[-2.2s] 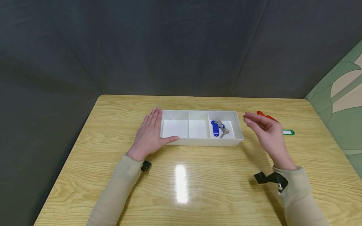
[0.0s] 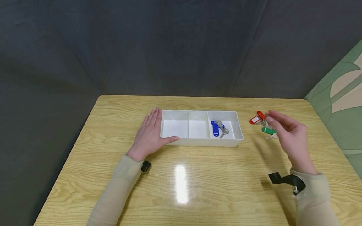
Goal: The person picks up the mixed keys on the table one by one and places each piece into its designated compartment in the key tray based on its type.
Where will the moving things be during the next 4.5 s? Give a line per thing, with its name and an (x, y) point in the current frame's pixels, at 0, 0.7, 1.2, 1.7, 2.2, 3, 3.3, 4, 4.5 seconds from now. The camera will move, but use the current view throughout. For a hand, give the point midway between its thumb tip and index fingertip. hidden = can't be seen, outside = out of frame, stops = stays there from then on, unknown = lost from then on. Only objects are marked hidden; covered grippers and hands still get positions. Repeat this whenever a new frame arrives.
right hand: (273, 116) (285, 113) (291, 110) (294, 106) (297, 104) (291, 111) (286, 115) (284, 121) (281, 124)

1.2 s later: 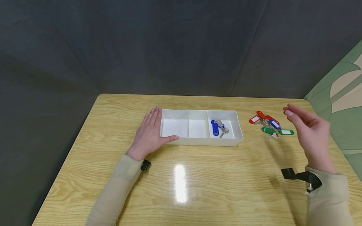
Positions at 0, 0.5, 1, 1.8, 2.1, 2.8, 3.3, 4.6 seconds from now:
right hand: (291, 109) (294, 106) (297, 104) (291, 111) (286, 115) (283, 121) (280, 124) (280, 124)

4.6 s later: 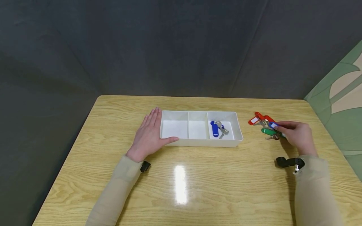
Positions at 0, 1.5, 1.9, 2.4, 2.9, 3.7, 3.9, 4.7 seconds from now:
key with blue tag: (274, 126) (277, 119) (276, 119) (278, 117) (279, 115) (279, 111) (279, 110) (279, 107)
right hand: (280, 125) (283, 119) (282, 118) (283, 117) (284, 115) (285, 111) (285, 110) (284, 106)

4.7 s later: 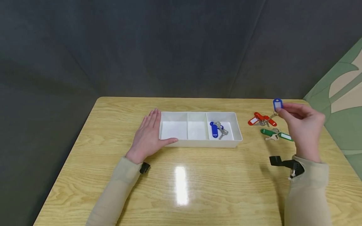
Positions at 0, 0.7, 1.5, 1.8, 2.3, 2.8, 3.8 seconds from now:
key with blue tag: (278, 107) (276, 105) (267, 106) (263, 107) (252, 111) (237, 119) (224, 135)
right hand: (283, 106) (283, 106) (274, 107) (270, 108) (260, 111) (247, 114) (248, 113)

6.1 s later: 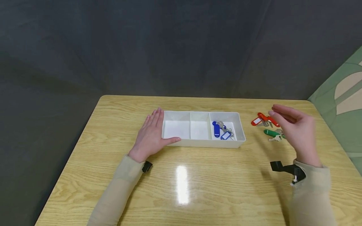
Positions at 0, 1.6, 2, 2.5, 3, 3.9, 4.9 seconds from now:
right hand: (276, 110) (297, 121) (298, 125) (296, 130) (293, 134) (291, 136) (291, 137)

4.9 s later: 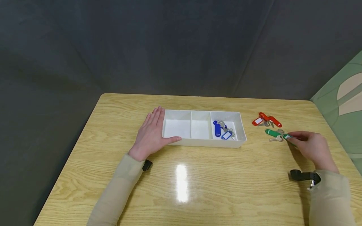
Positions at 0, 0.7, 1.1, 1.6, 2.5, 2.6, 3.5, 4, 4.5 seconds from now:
key with green tag: (287, 137) (289, 135) (288, 132) (290, 129) (289, 124) (288, 124) (287, 123) (284, 121) (278, 119)
right hand: (292, 137) (294, 133) (294, 130) (297, 127) (297, 124) (297, 123) (296, 122) (292, 121) (287, 119)

